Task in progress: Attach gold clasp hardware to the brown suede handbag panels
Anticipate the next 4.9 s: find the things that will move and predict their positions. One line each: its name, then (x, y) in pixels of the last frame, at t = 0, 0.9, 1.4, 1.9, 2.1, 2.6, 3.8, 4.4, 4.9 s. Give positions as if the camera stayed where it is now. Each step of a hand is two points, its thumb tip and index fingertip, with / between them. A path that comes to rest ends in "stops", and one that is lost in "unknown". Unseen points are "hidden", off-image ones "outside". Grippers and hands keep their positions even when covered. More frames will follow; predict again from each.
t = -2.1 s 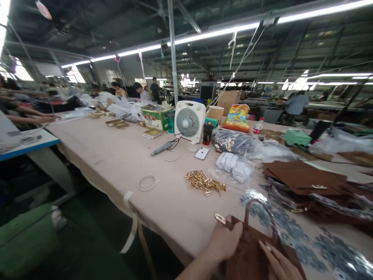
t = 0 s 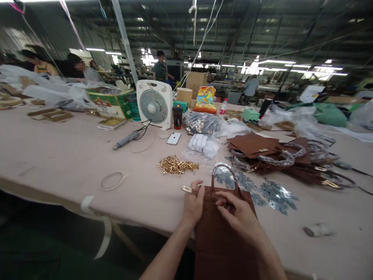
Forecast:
brown suede handbag: (224, 236) (225, 234) (225, 233) (225, 232) (225, 231) (225, 233) (224, 222) (226, 219) (229, 214)
small gold clasp fitting: hidden (212, 196) (210, 198) (209, 196) (209, 195) (206, 194) (204, 198) hidden hidden
left hand: (202, 186)/(202, 182) (202, 187)/(202, 184) (203, 186)/(202, 184) (202, 187)/(203, 184) (203, 188)/(204, 184) (201, 189)/(203, 185) (199, 188)/(200, 184) (201, 195)/(207, 195) (203, 199)/(210, 200)
right hand: (220, 204)/(216, 194) (214, 202)/(213, 196) (213, 203)/(210, 195) (211, 199)/(211, 194) (211, 198)/(210, 194) (208, 197)/(207, 194) (229, 195)/(226, 187) (275, 187)/(267, 183) (192, 173)/(191, 166)

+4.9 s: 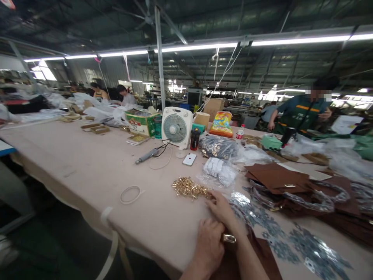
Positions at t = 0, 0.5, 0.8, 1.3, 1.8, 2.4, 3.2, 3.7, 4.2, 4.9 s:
brown suede handbag: (251, 263) (243, 262) (244, 269) (244, 274) outside outside outside outside outside outside
small gold clasp fitting: hidden hidden hidden hidden hidden (223, 239) hidden hidden (230, 235) hidden
small gold clasp fitting: hidden hidden (205, 205) (222, 205) (245, 205) (259, 223) (281, 253) (272, 255) (276, 254) (281, 254)
left hand: (219, 235)/(226, 238) (219, 234)/(224, 239) (219, 235)/(223, 241) (217, 238)/(222, 246) (219, 230)/(226, 231) (214, 216)/(212, 210) (261, 242)/(269, 246) (270, 243)/(274, 252) (280, 231)/(285, 229) (274, 271)/(254, 235)
right hand: (208, 200)/(206, 192) (205, 202)/(203, 198) (204, 208)/(203, 203) (208, 206)/(206, 206) (246, 208)/(245, 200) (283, 257)/(274, 251) (290, 262)/(281, 254) (277, 260)/(268, 252) (284, 260)/(274, 252) (284, 257)/(280, 254)

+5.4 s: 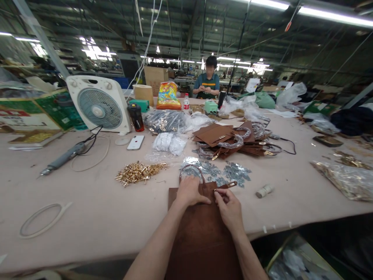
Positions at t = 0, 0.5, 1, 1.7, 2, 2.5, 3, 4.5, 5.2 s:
left hand: (213, 201)/(200, 186) (213, 201)/(200, 187) (213, 200)/(199, 187) (210, 198)/(205, 184) (211, 199)/(212, 190) (213, 199)/(212, 192) (207, 194)/(208, 185) (205, 181)/(201, 184) (206, 182)/(204, 188)

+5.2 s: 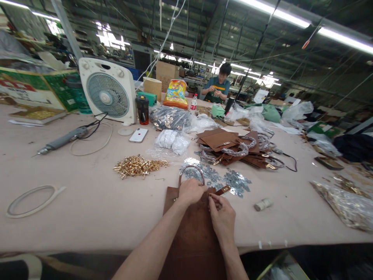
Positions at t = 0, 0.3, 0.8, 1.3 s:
small gold clasp fitting: (209, 194) (208, 193) (211, 195) (219, 194)
left hand: (207, 187)/(203, 192) (206, 186)/(202, 192) (206, 184)/(202, 193) (183, 195)/(181, 176)
right hand: (211, 197)/(210, 195) (211, 196)/(209, 194) (213, 196)/(223, 186) (221, 195)/(231, 186)

